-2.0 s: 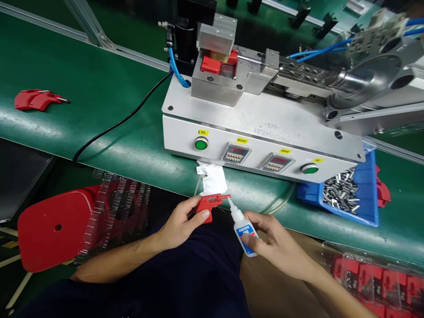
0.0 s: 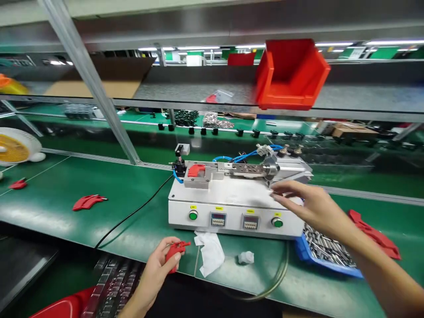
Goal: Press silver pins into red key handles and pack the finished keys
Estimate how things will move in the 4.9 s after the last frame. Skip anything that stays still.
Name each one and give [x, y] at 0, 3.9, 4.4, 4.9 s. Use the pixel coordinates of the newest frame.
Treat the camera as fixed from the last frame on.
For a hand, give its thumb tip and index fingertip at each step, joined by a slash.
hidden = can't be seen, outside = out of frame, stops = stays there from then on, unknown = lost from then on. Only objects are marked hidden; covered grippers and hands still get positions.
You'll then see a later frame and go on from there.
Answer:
red plastic key handle: [176, 253] [193, 177] stops
right hand: [272, 193]/[269, 192] [302, 285]/[298, 283] [323, 244]/[312, 240] [282, 260]/[280, 258]

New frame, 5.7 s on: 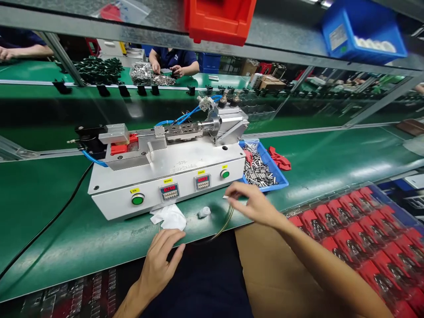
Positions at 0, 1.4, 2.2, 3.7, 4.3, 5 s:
small white glue bottle with blue label: [204, 212] [204, 212] [201, 226] [197, 231] [214, 209] [212, 205]
red plastic key handle: hidden [190, 258] [170, 241] [168, 241] [145, 228] [148, 233]
left hand: [180, 242]/[186, 236] [185, 261]/[188, 261] [169, 247]/[171, 235] [169, 246]/[171, 238] [144, 229]/[143, 225] [146, 233]/[147, 228]
right hand: [228, 197]/[226, 199] [202, 255]/[198, 231] [197, 229]/[198, 227] [195, 232]/[201, 236] [216, 215]/[210, 204] [251, 169]/[245, 170]

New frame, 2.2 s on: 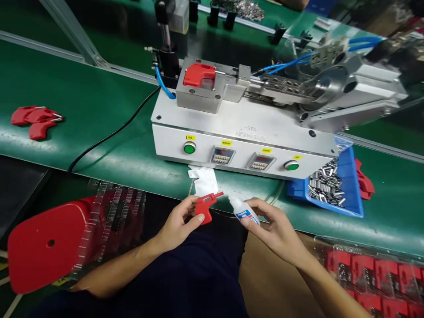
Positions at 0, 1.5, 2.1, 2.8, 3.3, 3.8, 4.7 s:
small white glue bottle with blue label: [244, 212] [243, 217] [260, 202] [263, 198] stops
red plastic key handle: [197, 74] [197, 74] [197, 74] [197, 74] [197, 74] [197, 74] [205, 51]
red plastic key handle: [205, 207] [206, 208] [175, 180] [177, 183] [185, 184] [200, 179] [201, 173]
small silver pin: hidden hidden hidden hidden [355, 169] [249, 72] hidden
left hand: [205, 213]/[207, 202] [204, 212]/[205, 204] [186, 184]/[182, 178] [185, 188]/[184, 182] [186, 185]/[188, 181] [190, 181]/[195, 180] [192, 179]/[197, 177]
right hand: [241, 214]/[241, 212] [239, 216]/[242, 222] [257, 208]/[256, 194] [326, 180]/[313, 177] [360, 169]/[350, 169] [257, 75]/[247, 76] [217, 38]/[212, 49]

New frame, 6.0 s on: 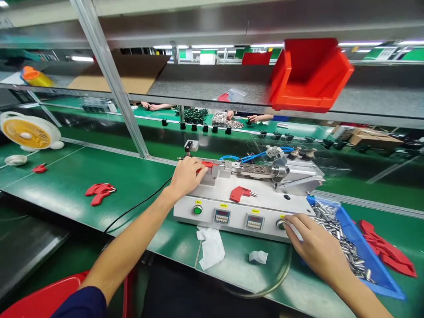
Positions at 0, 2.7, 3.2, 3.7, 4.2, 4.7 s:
small white glue bottle with blue label: [258, 257] [258, 257] [258, 257] [258, 257] [258, 257] [244, 267]
red plastic key handle: [205, 165] [199, 172] stops
red plastic key handle: hidden [386, 259] [379, 258] [349, 256] [212, 294] [206, 280]
right hand: [284, 225]/[279, 222] [380, 260]/[384, 255] [371, 261]/[371, 256] [323, 251]/[323, 246] [256, 268]/[263, 251] [241, 270]/[244, 270]

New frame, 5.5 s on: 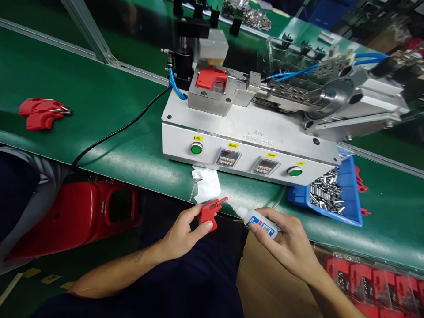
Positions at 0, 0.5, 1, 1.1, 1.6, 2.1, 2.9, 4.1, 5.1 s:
small white glue bottle with blue label: [258, 222] [259, 214] [255, 201] stops
red plastic key handle: [209, 215] [211, 213] [181, 189] [180, 187] [179, 187] [185, 183] [182, 175] [228, 73] [213, 86]
small silver pin: hidden hidden hidden hidden hidden [372, 164] [240, 65] hidden hidden
left hand: [212, 221]/[217, 204] [211, 220]/[215, 206] [187, 193]/[184, 183] [185, 190]/[181, 181] [184, 187]/[183, 186] [186, 182]/[189, 178] [186, 176]/[185, 167] [221, 72]/[220, 76] [199, 147]/[206, 144]
right hand: [250, 219]/[248, 223] [251, 214]/[249, 211] [252, 207]/[253, 198] [267, 212]/[265, 200] [321, 189]/[313, 189] [374, 157]/[364, 159] [245, 67]/[234, 71] [304, 161]/[291, 152] [309, 172]/[302, 169]

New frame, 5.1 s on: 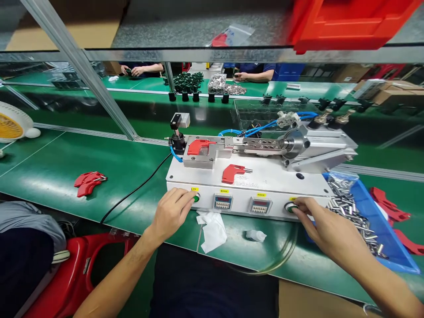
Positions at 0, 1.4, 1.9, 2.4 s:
red plastic key handle: [411, 245] hidden outside [308, 264]
right hand: [293, 208]/[290, 205] [404, 242]/[385, 234] [410, 262]/[417, 256] [324, 281]/[298, 259]

